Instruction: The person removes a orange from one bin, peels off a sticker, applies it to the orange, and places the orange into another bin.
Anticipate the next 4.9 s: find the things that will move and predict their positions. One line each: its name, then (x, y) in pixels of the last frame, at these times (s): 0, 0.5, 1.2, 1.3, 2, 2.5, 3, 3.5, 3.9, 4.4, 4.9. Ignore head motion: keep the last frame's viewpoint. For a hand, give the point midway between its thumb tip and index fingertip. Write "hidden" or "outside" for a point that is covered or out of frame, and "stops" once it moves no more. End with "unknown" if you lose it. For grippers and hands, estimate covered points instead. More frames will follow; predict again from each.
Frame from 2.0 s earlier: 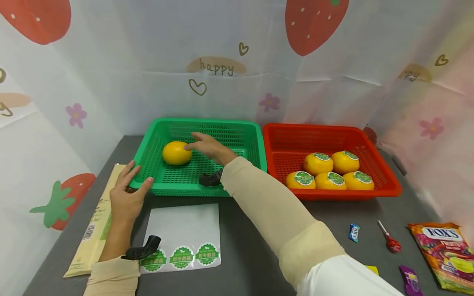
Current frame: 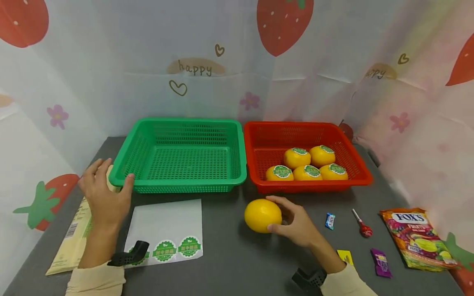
orange: (263, 215) (264, 225) (264, 223) stops
round green and white sticker: (190, 247) (190, 247) (192, 243) (193, 242) (264, 222) (265, 222) (265, 221) (263, 219) stops
left hand: (132, 165) (189, 219) (190, 227) (190, 225) (259, 208) (263, 208) (264, 216) (256, 208) (256, 208) (259, 210) (261, 213)
right hand: (262, 205) (264, 214) (264, 214) (264, 215) (262, 214) (263, 215) (263, 210) (264, 211) (266, 209) (267, 210) (349, 164)

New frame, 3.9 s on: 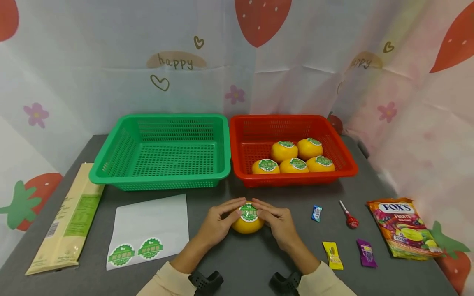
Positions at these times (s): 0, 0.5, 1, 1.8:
orange: (247, 219) (246, 217) (246, 217) (254, 141)
round green and white sticker: (248, 212) (246, 210) (246, 210) (254, 135)
left hand: (241, 202) (244, 205) (246, 208) (252, 139)
right hand: (251, 203) (252, 204) (333, 156) (334, 165)

